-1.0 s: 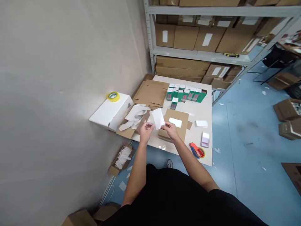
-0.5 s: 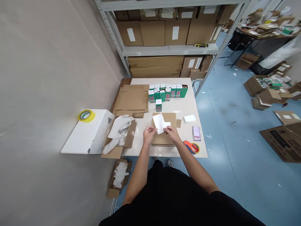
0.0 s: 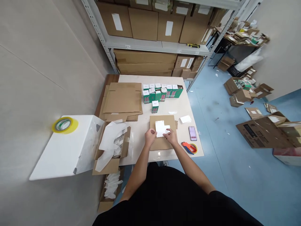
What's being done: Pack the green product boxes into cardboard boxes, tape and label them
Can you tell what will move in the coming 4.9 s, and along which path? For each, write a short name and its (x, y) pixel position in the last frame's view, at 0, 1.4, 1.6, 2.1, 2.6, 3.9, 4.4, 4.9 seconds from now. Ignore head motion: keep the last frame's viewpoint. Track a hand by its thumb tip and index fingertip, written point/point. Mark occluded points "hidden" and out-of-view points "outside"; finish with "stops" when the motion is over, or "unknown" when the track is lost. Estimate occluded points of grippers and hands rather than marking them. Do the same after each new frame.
white adhesive label: (160, 129) (159, 131) (160, 130) (158, 131) (142, 132) hidden hidden hidden
sealed brown cardboard box: (163, 132) (163, 132) (163, 132) (163, 132) (153, 132) (151, 147) (102, 223) outside
left hand: (156, 133)/(155, 133) (158, 132)/(161, 127) (158, 133)/(160, 127) (157, 142)/(158, 136) (150, 144)/(146, 137) (159, 190)/(144, 173) outside outside
right hand: (162, 134)/(165, 131) (161, 140)/(159, 136) (162, 142)/(160, 139) (178, 139)/(178, 137) (163, 141)/(165, 135) (177, 179)/(172, 162) outside outside

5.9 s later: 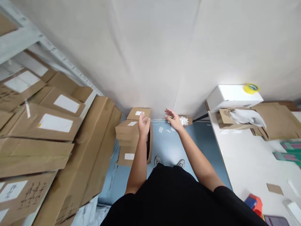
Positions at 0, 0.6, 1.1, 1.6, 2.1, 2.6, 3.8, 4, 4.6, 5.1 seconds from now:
orange and blue tape dispenser: (254, 204) (254, 204) (254, 204) (254, 204) (257, 201) (259, 202) outside outside outside (299, 145)
left hand: (150, 118)/(143, 111) (234, 120)/(231, 110) (279, 139)/(282, 132) (288, 152)/(293, 150) (270, 166)/(272, 167) (275, 180)/(275, 178) outside outside outside outside
right hand: (165, 116)/(165, 109) (256, 130)/(259, 123) outside (299, 173)/outside (258, 201)/(259, 202) (257, 198)/(261, 205) outside outside outside (296, 146)/(292, 146)

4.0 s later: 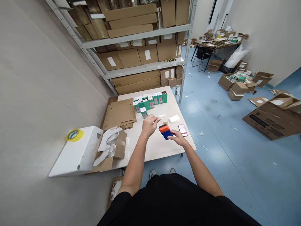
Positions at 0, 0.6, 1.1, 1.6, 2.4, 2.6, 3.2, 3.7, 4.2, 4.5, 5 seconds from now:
orange and blue tape dispenser: (166, 131) (149, 129) (131, 133) (106, 127) (77, 155) (74, 156) (72, 153) stops
green product box: (144, 112) (144, 112) (144, 112) (144, 112) (144, 112) (144, 112) (144, 112) (144, 112) (144, 112) (143, 114) (141, 118)
left hand: (160, 118)/(160, 121) (138, 115)/(141, 118) (107, 118)/(111, 118) (62, 144)/(43, 138) outside (8, 186)/(4, 183) (94, 131)/(95, 126) (124, 117)/(126, 113) (143, 110)/(142, 108) (141, 111)/(141, 110) (138, 118)/(136, 115)
right hand: (167, 137)/(166, 134) (149, 135)/(149, 132) (130, 138)/(132, 135) (105, 132)/(108, 130) (80, 157)/(77, 157) (79, 158)/(73, 154) (112, 131)/(114, 124) (139, 115)/(141, 110) (145, 112)/(147, 108) (143, 113)/(144, 110) (140, 115)/(141, 114)

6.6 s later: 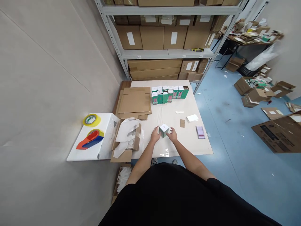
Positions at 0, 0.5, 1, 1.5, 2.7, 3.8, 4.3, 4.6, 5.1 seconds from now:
left hand: (161, 133)/(159, 127) (160, 132)/(160, 127) (162, 135)/(163, 130) (164, 134)/(166, 129) (166, 130)/(166, 130) (162, 128)/(164, 126) stops
right hand: (166, 134)/(170, 128) (165, 134)/(165, 128) (164, 133)/(165, 133) (167, 135)/(166, 130) (166, 138)/(167, 130) (165, 133)/(165, 131) (167, 129)/(167, 132) unknown

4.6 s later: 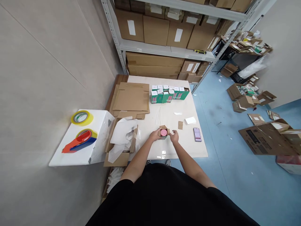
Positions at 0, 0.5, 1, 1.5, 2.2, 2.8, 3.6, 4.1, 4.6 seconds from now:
pink bottle: (164, 132) (162, 131) (169, 123) (174, 116) (181, 115) (177, 120) (175, 119) stops

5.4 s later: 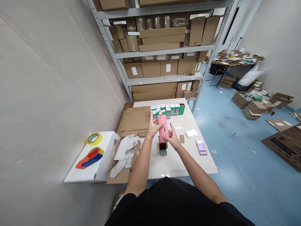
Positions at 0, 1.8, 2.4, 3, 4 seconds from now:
pink bottle: (163, 128) (163, 128) (163, 127) (161, 134) (161, 140)
right hand: (162, 137)/(170, 122) (161, 137)/(172, 121) (162, 138)/(171, 122) (162, 144)/(167, 128) (166, 144)/(168, 147)

